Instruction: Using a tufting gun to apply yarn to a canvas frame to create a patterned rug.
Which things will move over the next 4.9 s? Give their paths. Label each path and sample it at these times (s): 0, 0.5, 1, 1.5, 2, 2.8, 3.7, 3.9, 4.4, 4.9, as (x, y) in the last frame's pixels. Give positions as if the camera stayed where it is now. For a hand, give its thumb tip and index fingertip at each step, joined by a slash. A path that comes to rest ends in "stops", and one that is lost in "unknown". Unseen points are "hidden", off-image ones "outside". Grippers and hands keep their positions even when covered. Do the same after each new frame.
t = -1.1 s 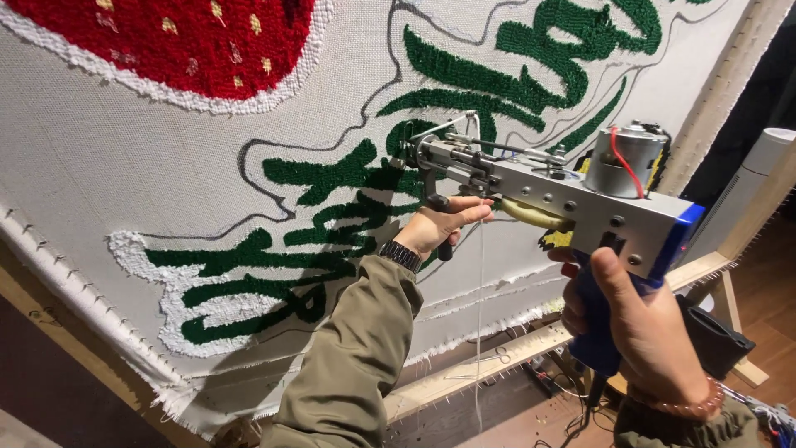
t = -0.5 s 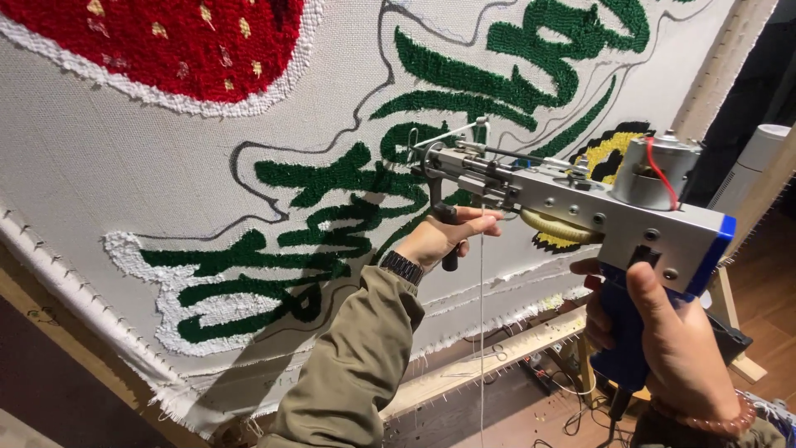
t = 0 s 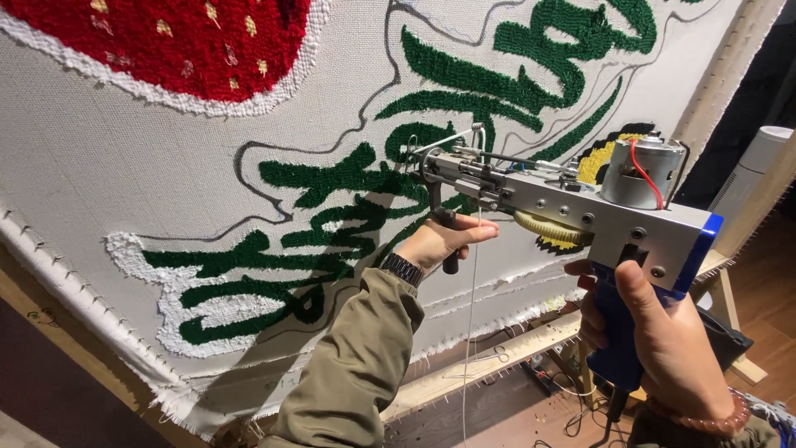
silver and blue tufting gun: (603, 224) (578, 213) (556, 200) (592, 215) (624, 226) (570, 207) (561, 203) (561, 201) (620, 225) (625, 224)
left hand: (493, 232)/(496, 231) (488, 219)/(491, 216) (475, 203)/(478, 199) (489, 213)/(496, 209) (503, 230)/(509, 223) (488, 215)/(491, 210) (480, 203)/(483, 198) (479, 201)/(482, 199) (499, 222)/(502, 228) (501, 221)/(510, 218)
right hand: (624, 259)/(571, 272) (591, 252)/(561, 270) (555, 238)/(537, 261) (607, 253)/(567, 262) (646, 264)/(584, 276) (585, 244)/(576, 267) (570, 235)/(544, 260) (568, 239)/(552, 263) (649, 263)/(584, 279) (658, 264)/(591, 279)

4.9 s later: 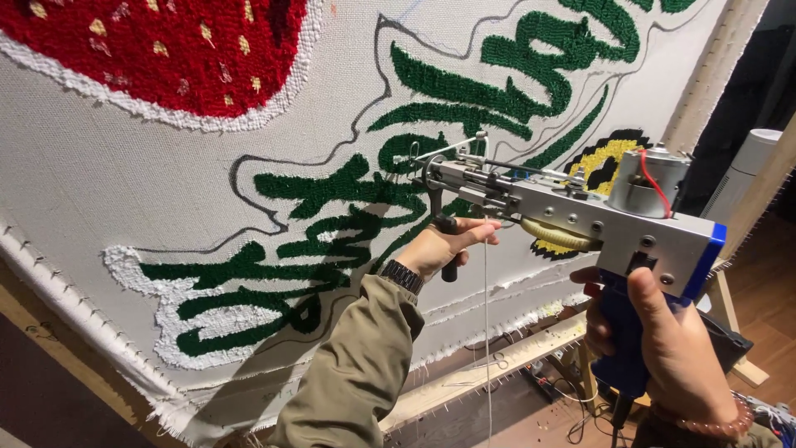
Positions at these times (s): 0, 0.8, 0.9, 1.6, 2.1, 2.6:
silver and blue tufting gun: (609, 231) (590, 227) (589, 227) (541, 211) (563, 216) (627, 234)
left hand: (491, 230)/(500, 226) (486, 231)/(492, 225) (486, 231)/(493, 224) (468, 206)/(473, 208) (477, 212)/(482, 208) (504, 237)/(507, 234)
right hand: (640, 270)/(579, 285) (609, 260)/(561, 279) (609, 260)/(562, 280) (541, 245)/(527, 268) (570, 252)/(548, 268) (656, 271)/(588, 280)

